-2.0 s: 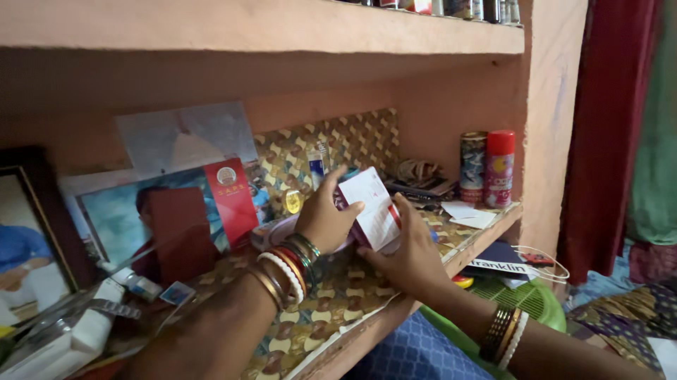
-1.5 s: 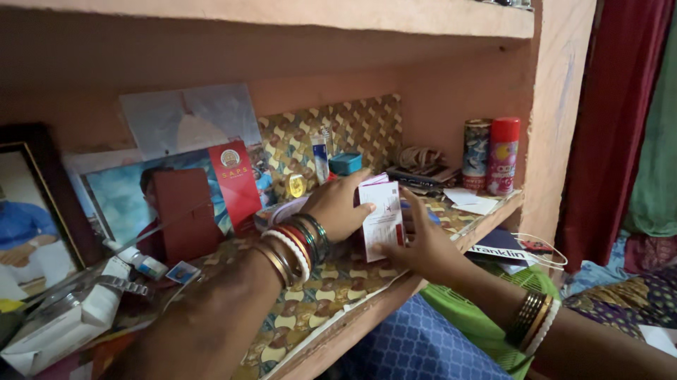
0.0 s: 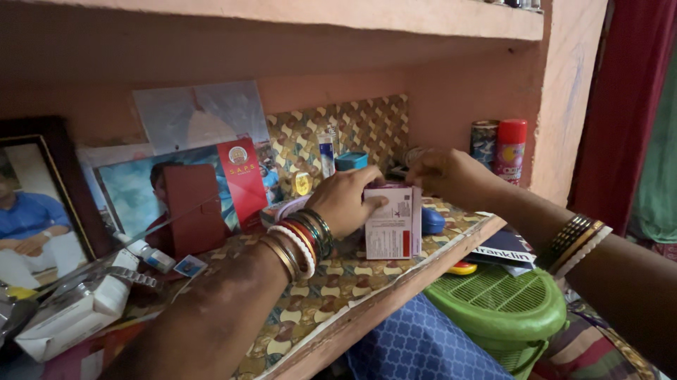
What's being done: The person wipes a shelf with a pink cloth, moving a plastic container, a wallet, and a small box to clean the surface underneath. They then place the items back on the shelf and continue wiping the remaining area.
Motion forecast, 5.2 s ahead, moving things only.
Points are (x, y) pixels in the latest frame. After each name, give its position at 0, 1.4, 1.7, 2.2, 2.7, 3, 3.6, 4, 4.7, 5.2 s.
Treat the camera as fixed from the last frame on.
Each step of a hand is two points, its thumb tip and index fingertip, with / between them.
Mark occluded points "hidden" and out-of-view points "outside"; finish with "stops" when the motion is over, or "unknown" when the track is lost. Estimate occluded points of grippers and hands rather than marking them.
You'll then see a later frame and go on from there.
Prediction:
white and purple medicine box: (391, 222) (395, 219) (411, 209) (403, 173) (390, 183) (387, 184) (411, 159) (394, 167) stops
left hand: (387, 201)/(379, 185) (381, 191)/(387, 172) (399, 189)/(400, 165) (371, 187)/(376, 168) (357, 199)/(369, 168) (353, 197)/(366, 168) (372, 200)/(345, 161) (373, 197)/(346, 160) (374, 197)/(350, 160) (375, 192)/(351, 163)
right hand: (417, 185)/(414, 182) (412, 197)/(408, 180) (441, 189)/(417, 172) (429, 178)/(426, 160) (402, 220)/(415, 173) (396, 219)/(405, 175) (420, 176)/(433, 153) (403, 180)/(411, 164) (394, 182)/(397, 156) (400, 175)/(404, 168)

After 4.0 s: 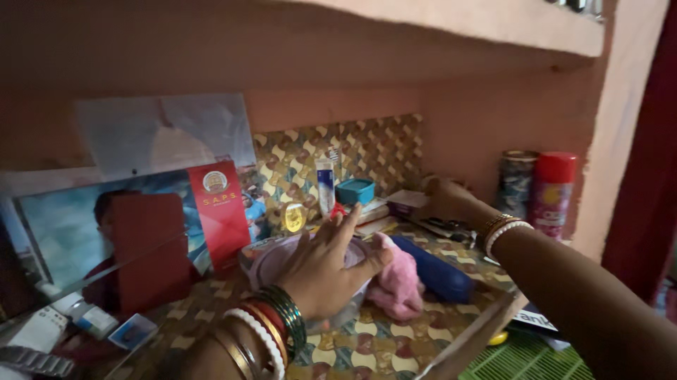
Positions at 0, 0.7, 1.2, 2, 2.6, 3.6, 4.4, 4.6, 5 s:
blue glasses case: (434, 270) (434, 270) (434, 270) (440, 187) (399, 196) (395, 200) (433, 166) (432, 166) (426, 164)
right hand: (417, 218)/(427, 198) (408, 222)/(412, 189) (417, 217)/(421, 207) (454, 207)/(467, 171) (401, 210)/(406, 183) (391, 235)/(412, 193) (447, 174)/(450, 160) (447, 176)/(451, 162) (421, 173)/(423, 150)

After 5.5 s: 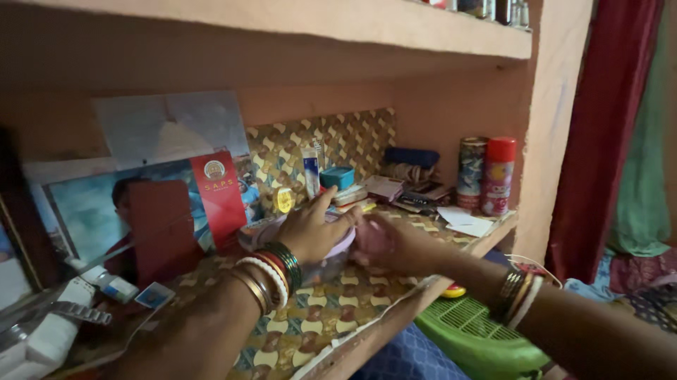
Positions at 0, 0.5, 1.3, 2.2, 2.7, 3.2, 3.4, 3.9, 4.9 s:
pink cloth: (372, 239) (461, 193) (494, 216) (366, 259) (382, 267) (388, 282) (406, 302) (627, 359) outside
small round container with purple lid: (312, 245) (308, 252) (385, 219) (398, 210) stops
left hand: (357, 214)/(331, 189) (330, 275)/(307, 251) (385, 237)/(363, 219) (367, 303)/(338, 233) (378, 325)/(352, 246) (376, 323)/(347, 251) (382, 327)/(351, 258) outside unknown
right hand: (369, 263)/(367, 218) (466, 202)/(470, 182) (509, 228)/(514, 208) (379, 287)/(377, 242) (395, 292)/(379, 286) (404, 303)/(395, 294) (427, 329)/(421, 313) (669, 369)/(631, 331) outside

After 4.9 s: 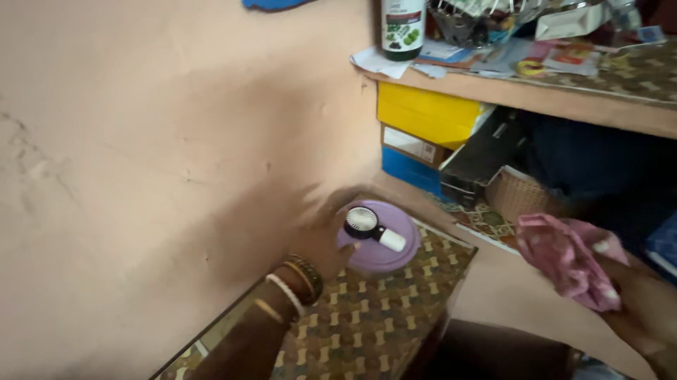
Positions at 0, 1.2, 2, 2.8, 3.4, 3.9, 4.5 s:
pink cloth: (569, 258) (517, 272) (522, 281) outside outside outside outside
small white handheld fan: (372, 228) (293, 299) (287, 302) hidden hidden hidden hidden
large clear plastic container: (378, 264) (378, 264) (369, 270) (500, 234) outside (675, 109) outside
large round purple lid: (379, 239) (379, 239) (372, 241) (513, 191) outside outside outside
left hand: (351, 248)/(344, 213) (285, 296)/(290, 275) (344, 240)/(339, 253) (446, 172)/(450, 177) (645, 42)/(603, 60) (614, 43)/(590, 79) (604, 80)/(611, 81)
right hand: (576, 242)/(556, 223) (538, 266)/(522, 251) (543, 273)/(526, 261) outside outside outside outside

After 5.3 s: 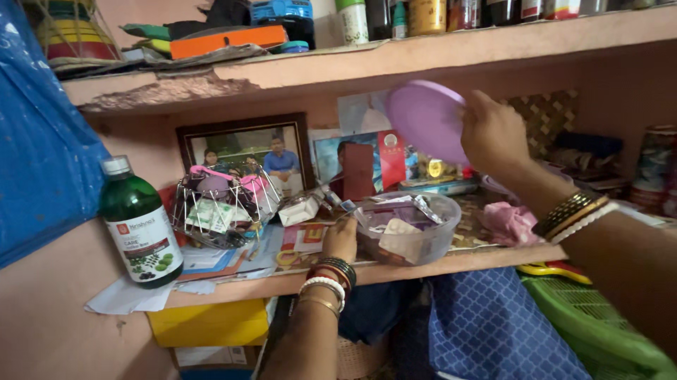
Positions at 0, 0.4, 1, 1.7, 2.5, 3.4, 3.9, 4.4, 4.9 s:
large round purple lid: (432, 121) (515, 169) (513, 179) stops
white pill blister pack: (402, 239) (402, 239) (402, 239) (402, 239) (402, 239) (402, 239) (412, 178) (403, 205) (398, 204)
left hand: (351, 225)/(355, 222) (345, 211)/(348, 207) (349, 212)/(354, 201) (354, 208)/(356, 200) (368, 216)/(373, 211) (365, 217)/(371, 215) (370, 217)/(371, 211) stops
right hand: (467, 112)/(469, 111) (527, 165)/(513, 149) (447, 181)/(444, 173) (375, 204)/(376, 206) (400, 219)/(390, 204) (398, 206)/(395, 200) (424, 163)/(418, 159) (433, 197)/(439, 195) (421, 203)/(418, 203)

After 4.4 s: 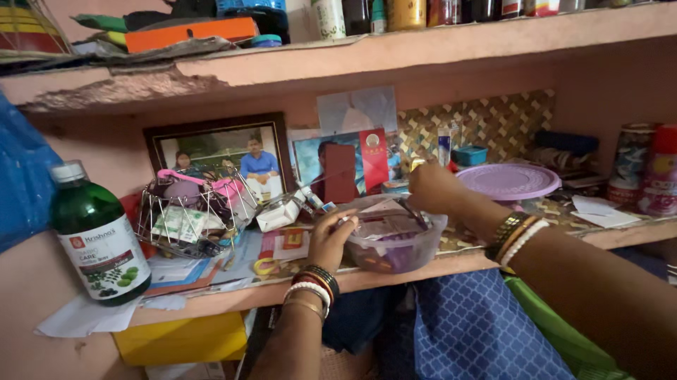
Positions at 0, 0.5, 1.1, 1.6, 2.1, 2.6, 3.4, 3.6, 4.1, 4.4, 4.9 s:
large round purple lid: (508, 180) (508, 180) (508, 180) (508, 180) (508, 180) (508, 180) (508, 180) (500, 186) (502, 180) (493, 162) (388, 216)
silver foil pill strip: (416, 215) (418, 214) (421, 212) (427, 207) (422, 209) (423, 215) hidden hidden hidden hidden hidden
left hand: (354, 221)/(355, 214) (356, 221)/(357, 214) (353, 220)/(354, 213) (353, 221)/(356, 214) (354, 220)/(356, 214) (353, 222)/(356, 215) (353, 214)/(346, 200) (356, 216)/(348, 200) (349, 213)/(348, 201) (345, 213)/(347, 203) (329, 209)/(332, 199)
right hand: (417, 197)/(423, 195) (406, 205)/(403, 204) (423, 204)/(420, 192) (436, 198)/(427, 191) (423, 202)/(424, 199) (420, 210)/(420, 195) (392, 198)/(390, 185) (451, 187)/(456, 184) (524, 200)/(518, 190) (520, 166)/(521, 163) (426, 226)/(424, 218)

